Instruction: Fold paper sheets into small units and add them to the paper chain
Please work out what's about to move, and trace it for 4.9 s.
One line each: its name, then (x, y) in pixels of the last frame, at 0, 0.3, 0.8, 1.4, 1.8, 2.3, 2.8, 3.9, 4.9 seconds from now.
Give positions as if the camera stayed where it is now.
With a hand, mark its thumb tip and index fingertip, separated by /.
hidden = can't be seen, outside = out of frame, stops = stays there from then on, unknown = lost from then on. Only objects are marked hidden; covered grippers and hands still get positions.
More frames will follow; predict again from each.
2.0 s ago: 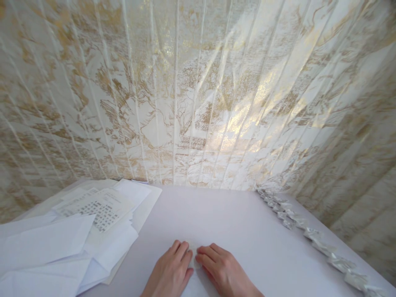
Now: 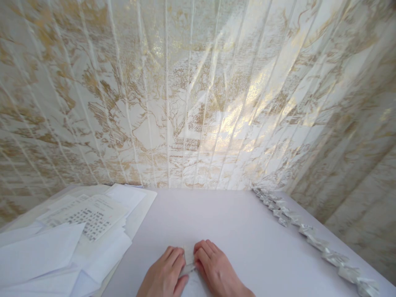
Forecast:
small folded printed paper: (189, 262) (186, 259) (182, 265) (182, 265) (185, 266) (187, 258) (191, 257) (189, 251) (188, 250)
left hand: (178, 277)/(185, 273) (178, 266)/(182, 274) (174, 264)/(171, 272) (168, 265)/(171, 264) (166, 261)/(178, 246) (187, 252)/(185, 255) (179, 268)/(187, 262) (178, 253)/(178, 261) (175, 255)/(181, 254)
right hand: (197, 258)/(195, 267) (194, 266)/(191, 264) (194, 259)/(192, 261) (195, 262)/(193, 254) (209, 261)/(201, 250) (191, 260)/(194, 246) (205, 256)/(197, 259) (203, 250)/(202, 254) (196, 255)/(196, 242)

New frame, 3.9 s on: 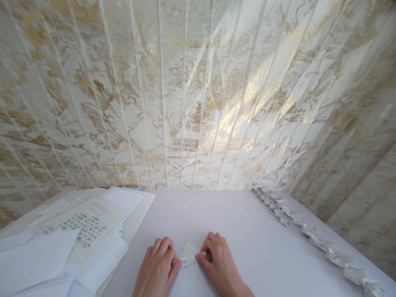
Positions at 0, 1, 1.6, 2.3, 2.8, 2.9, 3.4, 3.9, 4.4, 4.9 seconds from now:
small folded printed paper: (189, 256) (188, 254) (189, 255) (184, 260) (188, 254) (188, 254) (186, 245) (191, 239) (195, 246) (195, 252)
left hand: (177, 258)/(177, 266) (174, 260)/(180, 259) (173, 257)/(181, 259) (173, 269)/(183, 255) (179, 261)/(186, 258) (180, 260)/(186, 257) (186, 246)/(184, 229) (193, 238)/(193, 230) (195, 245)/(198, 232) (195, 247)/(193, 232)
right hand: (203, 254)/(202, 258) (196, 259)/(195, 246) (212, 249)/(205, 243) (196, 266)/(186, 256) (197, 265)/(187, 256) (196, 263)/(188, 258) (194, 252)/(191, 249) (196, 251)/(192, 246) (199, 251)/(193, 240) (205, 249)/(196, 244)

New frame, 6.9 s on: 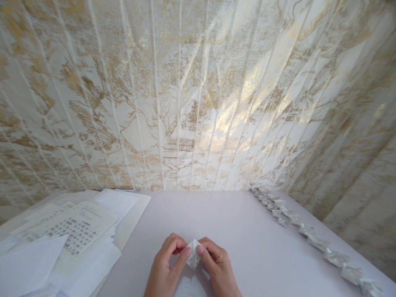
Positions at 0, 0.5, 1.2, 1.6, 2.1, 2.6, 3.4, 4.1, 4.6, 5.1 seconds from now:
small folded printed paper: (194, 253) (194, 258) (196, 245) (195, 250) (193, 251) (192, 258) (190, 254) (195, 254) stops
left hand: (191, 247)/(186, 259) (193, 253)/(186, 263) (194, 251)/(193, 258) (192, 251)/(189, 260) (192, 255)/(192, 259) (188, 248)/(184, 238) (188, 250)/(183, 251) (189, 250)/(187, 257) (190, 247)/(186, 259) (195, 250)/(191, 247)
right hand: (199, 246)/(193, 259) (199, 246)/(199, 254) (201, 239)/(199, 242) (203, 243)/(195, 253) (201, 246)/(193, 252) (199, 253)/(189, 261) (194, 248)/(195, 254) (199, 244)/(198, 247) (200, 242)/(205, 254) (200, 244)/(208, 247)

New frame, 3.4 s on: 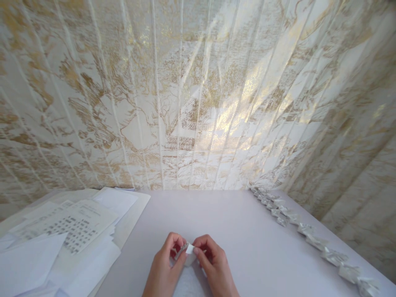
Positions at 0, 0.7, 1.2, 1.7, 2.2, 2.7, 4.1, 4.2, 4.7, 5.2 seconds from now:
small folded printed paper: (190, 252) (195, 253) (196, 251) (197, 252) (192, 253) (191, 247) (190, 262) (189, 263) (191, 250) (194, 247)
left hand: (188, 248)/(183, 250) (189, 249)/(186, 255) (190, 245)/(186, 257) (194, 249)/(191, 245) (193, 248)/(188, 262) (188, 244)/(188, 255) (190, 246)/(187, 249) (191, 246)/(186, 260) (188, 242)/(184, 253) (185, 250)/(187, 254)
right hand: (194, 246)/(194, 253) (198, 243)/(198, 246) (199, 241)/(204, 253) (199, 243)/(208, 245) (195, 245)/(198, 257) (199, 239)/(200, 253) (191, 252)/(193, 266) (193, 251)/(196, 268) (186, 259)/(187, 272) (201, 248)/(197, 245)

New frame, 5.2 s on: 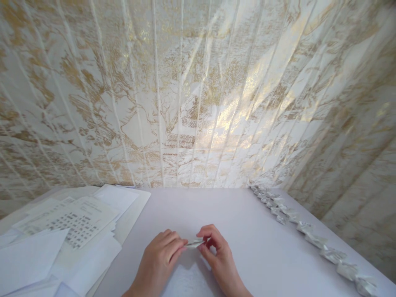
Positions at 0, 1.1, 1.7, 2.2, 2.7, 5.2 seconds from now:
small folded printed paper: (194, 243) (186, 253) (186, 267) (186, 267) (186, 267) (183, 264)
left hand: (185, 246)/(187, 251) (175, 253)/(177, 261) (177, 262)/(178, 267) (173, 261)/(176, 265) (173, 261)/(185, 256) unknown
right hand: (201, 245)/(197, 241) (195, 254)/(191, 257) (194, 255)/(195, 260) (195, 253)/(195, 259) (197, 252)/(194, 253) (184, 263)/(189, 267)

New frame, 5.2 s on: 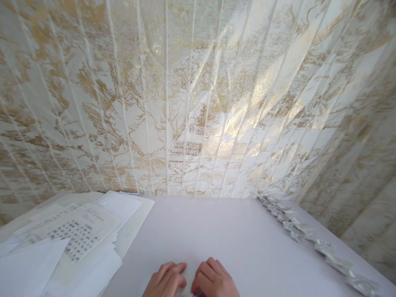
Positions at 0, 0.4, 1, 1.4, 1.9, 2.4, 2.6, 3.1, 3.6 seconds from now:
small folded printed paper: (187, 285) (188, 285) (187, 280) (184, 282) (190, 283) (185, 278) (184, 276) (191, 277) (189, 275)
right hand: (189, 284)/(195, 290) (198, 287)/(198, 286) (200, 282)/(196, 279) (191, 285)/(189, 280) (211, 289)/(196, 280) (194, 285)/(188, 283) (193, 277)/(188, 281) (195, 272)/(188, 267) (197, 274)/(186, 277)

